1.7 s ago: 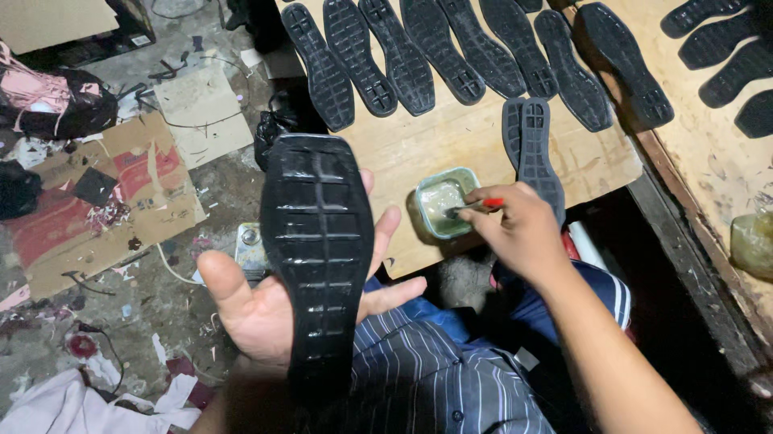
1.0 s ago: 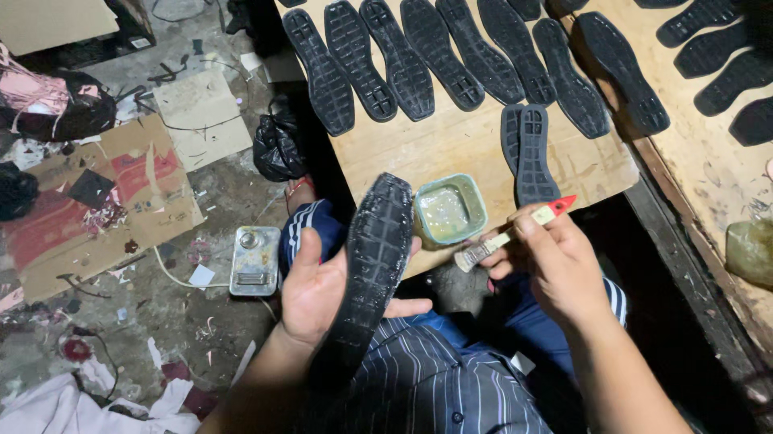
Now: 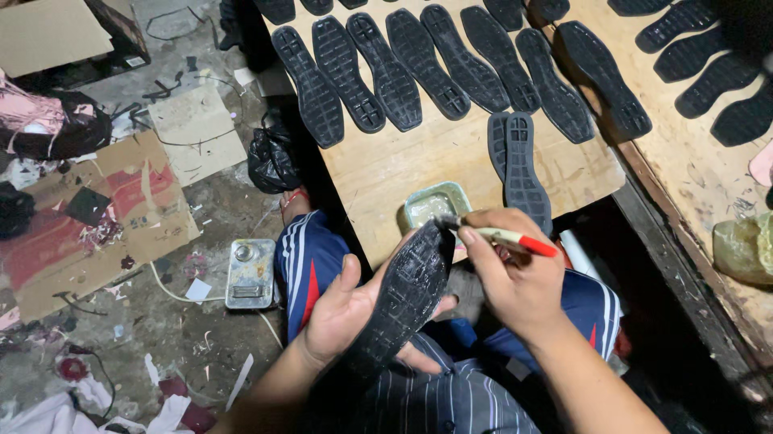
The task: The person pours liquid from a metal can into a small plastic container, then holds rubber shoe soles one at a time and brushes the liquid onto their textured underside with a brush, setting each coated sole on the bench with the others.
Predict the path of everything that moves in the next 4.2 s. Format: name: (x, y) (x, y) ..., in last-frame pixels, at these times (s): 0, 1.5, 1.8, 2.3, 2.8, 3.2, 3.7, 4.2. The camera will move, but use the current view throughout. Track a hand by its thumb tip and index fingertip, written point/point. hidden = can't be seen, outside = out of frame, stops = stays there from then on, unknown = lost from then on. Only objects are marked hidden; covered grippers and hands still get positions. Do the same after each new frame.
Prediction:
black rubber shoe sole: (393, 311) (365, 305) (360, 309) (366, 310) (383, 319) (382, 317) (380, 307) (379, 290)
red-tipped brush: (496, 235) (499, 247) (449, 218) (481, 245) (489, 256) (495, 258) (466, 271) (484, 264)
left hand: (345, 254)/(421, 237) (320, 257)/(390, 246) (317, 263)/(382, 249) (327, 266)/(385, 244) (357, 276)/(399, 246) (351, 272)/(397, 241) (338, 252)/(404, 235) (338, 244)/(410, 237)
right hand: (456, 250)/(460, 235) (467, 255)/(465, 238) (442, 236)/(447, 222) (473, 249)/(474, 239) (470, 258)/(475, 243) (474, 252)/(484, 240) (447, 288)/(450, 269) (476, 264)/(476, 251)

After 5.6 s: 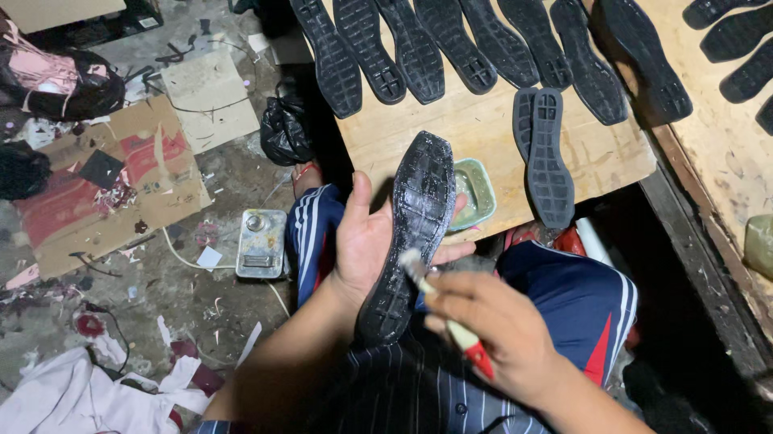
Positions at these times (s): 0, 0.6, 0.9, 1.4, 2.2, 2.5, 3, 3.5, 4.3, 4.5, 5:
black rubber shoe sole: (408, 239) (423, 275) (393, 267) (368, 258) (396, 210) (419, 218) (598, 255) outside outside outside outside
red-tipped brush: (448, 313) (514, 224) (550, 194) (493, 198) (516, 208) stops
left hand: (352, 175)/(438, 167) (383, 201)/(469, 209) (340, 200)/(413, 191) (319, 205)/(369, 196) (361, 208)/(359, 157) (373, 232)/(361, 165) (335, 213)/(346, 161) (309, 188)/(315, 149) (331, 207)/(337, 171) (328, 219)/(329, 185) (359, 234)/(365, 203)
right hand: (435, 327)/(435, 300) (495, 234)/(501, 218) (535, 189)/(542, 184) (484, 193)/(505, 173) (427, 348)/(449, 249) (425, 322)/(459, 251) (580, 367)/(573, 306) outside (726, 356)/outside (743, 369)/outside (540, 226)/(569, 212)

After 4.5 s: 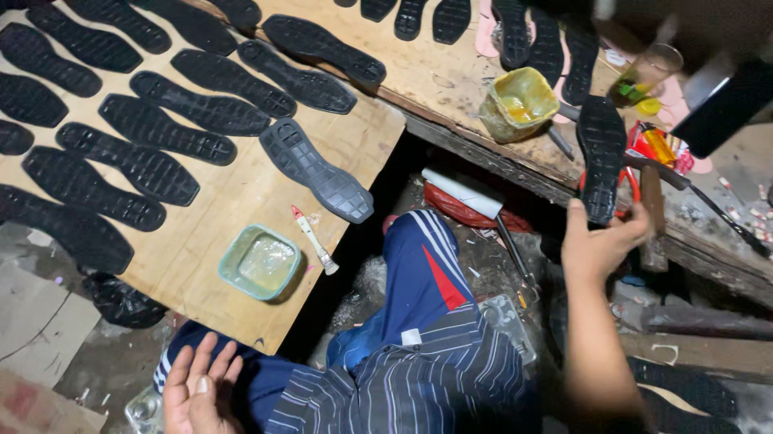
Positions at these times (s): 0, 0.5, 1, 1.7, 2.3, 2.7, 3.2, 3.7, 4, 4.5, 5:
black rubber shoe sole: (322, 171) (322, 171) (360, 174) (241, 353) (297, 350) (306, 326) (278, 359) (296, 334) (292, 330) (301, 326) (298, 342)
red-tipped brush: (314, 240) (314, 240) (314, 240) (326, 210) (301, 210) (303, 229) (348, 190) (330, 229) (325, 268) (323, 242) (338, 232)
left hand: (195, 362)/(178, 330) (234, 349)/(222, 317) (262, 338)/(245, 309) (187, 361)/(215, 315) (221, 325)/(285, 284) (231, 302)/(297, 263) (208, 334)/(257, 289) (279, 333)/(250, 268) (281, 336)/(254, 268) (287, 336)/(263, 267) (274, 338)/(269, 268)
right hand: (573, 201)/(644, 195) (380, 214)/(393, 187) (376, 195)/(388, 166) (320, 215)/(328, 186) (305, 219)/(298, 205) (311, 238)/(296, 231) (343, 199)/(339, 194) (325, 243)/(318, 225) (317, 279)/(306, 263) (313, 248)/(310, 227) (324, 245)/(315, 231)

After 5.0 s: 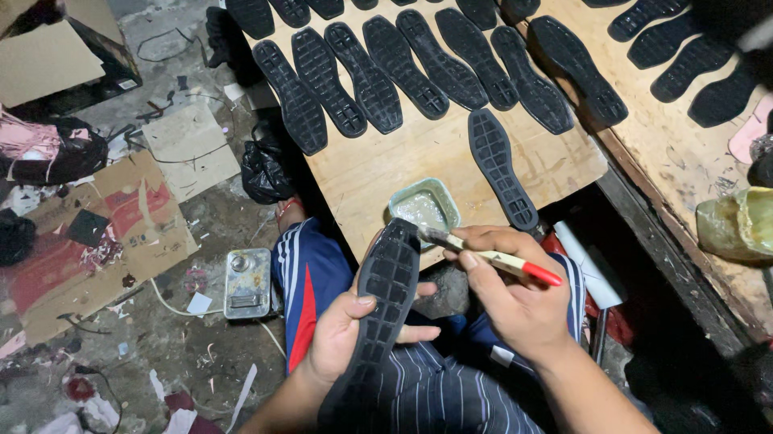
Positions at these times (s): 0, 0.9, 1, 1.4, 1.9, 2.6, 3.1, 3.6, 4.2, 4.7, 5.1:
black rubber shoe sole: (378, 316) (379, 323) (381, 321) (375, 314) (364, 313) (341, 301) (370, 296) (377, 291) (380, 269) (381, 255) (387, 249)
red-tipped brush: (490, 256) (490, 267) (480, 267) (463, 286) (444, 216) (465, 223) (477, 271) (476, 271) (478, 301) (501, 255) (468, 289)
left hand: (371, 302)/(393, 239) (370, 314)/(401, 247) (366, 312)/(395, 243) (358, 301)/(386, 242) (337, 311)/(361, 261) (332, 302)/(346, 243) (355, 306)/(383, 243) (359, 302)/(386, 240) (368, 275)/(383, 209) (370, 260)/(388, 214) (376, 254)/(398, 213)
right hand: (468, 258)/(469, 242) (471, 277)/(473, 266) (466, 279)/(467, 269) (448, 300)/(449, 285) (438, 225)/(437, 209) (458, 234)/(461, 217) (471, 289)/(472, 273) (466, 290)/(466, 277) (459, 316)/(458, 304) (492, 266)/(491, 247) (460, 299)/(457, 282)

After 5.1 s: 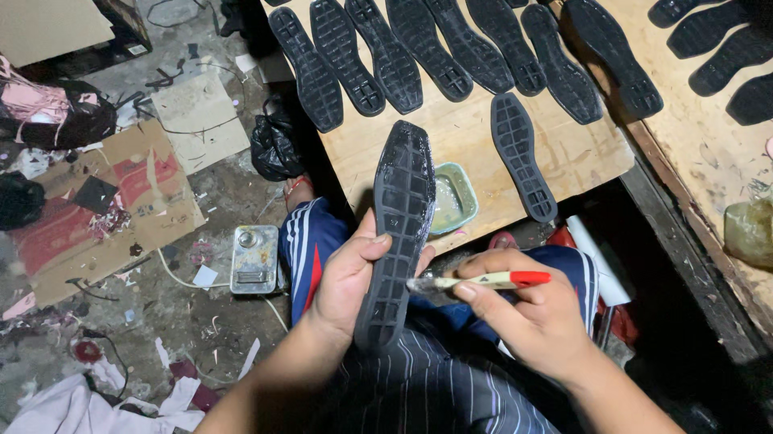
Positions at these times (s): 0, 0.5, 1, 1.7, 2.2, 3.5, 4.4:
black rubber shoe sole: (397, 235) (396, 220) (376, 216) (341, 237) (382, 195) (418, 205) (365, 179)
red-tipped brush: (478, 281) (482, 289) (464, 334) (463, 206) (494, 287) (473, 299) (485, 290)
left hand: (386, 240)/(410, 198) (380, 220)/(396, 174) (359, 211)/(370, 171) (311, 228)/(347, 204) (358, 193)/(386, 166) (389, 195)/(431, 173) (344, 221)/(361, 156)
right hand: (470, 290)/(467, 273) (470, 305)/(468, 285) (445, 337)/(446, 317) (455, 215)/(460, 200) (486, 302)/(486, 286) (467, 316)/(464, 299) (474, 290)/(478, 281)

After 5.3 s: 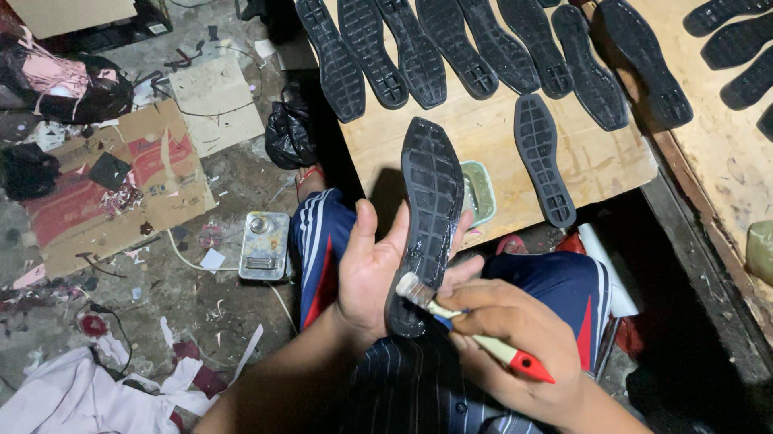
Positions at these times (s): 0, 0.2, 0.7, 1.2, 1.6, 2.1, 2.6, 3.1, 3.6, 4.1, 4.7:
black rubber shoe sole: (426, 223) (434, 232) (371, 242) (353, 252) (400, 266) (421, 269) (421, 271) (422, 284) (417, 293) (407, 308) (323, 278)
red-tipped brush: (472, 329) (483, 297) (508, 203) (502, 196) (563, 245) (487, 300) (470, 332) (480, 306) (547, 222) (556, 216) (493, 210)
left hand: (357, 204)/(437, 182) (362, 213)/(452, 202) (260, 238)/(384, 195) (256, 229)/(374, 192) (328, 211)/(418, 187) (357, 212)/(441, 192) (359, 209)/(446, 197) (368, 231)/(445, 216) (364, 240)/(444, 225) (347, 246)/(434, 237) (268, 227)/(361, 205)
right hand: (455, 341)/(460, 326) (469, 309)/(472, 293) (498, 212)/(501, 201) (488, 208)/(495, 196) (538, 257)/(542, 243) (474, 305)/(476, 290) (458, 329)/(460, 315) (467, 292)/(478, 280) (523, 230)/(532, 218) (535, 221)/(543, 211) (488, 215)/(489, 199)

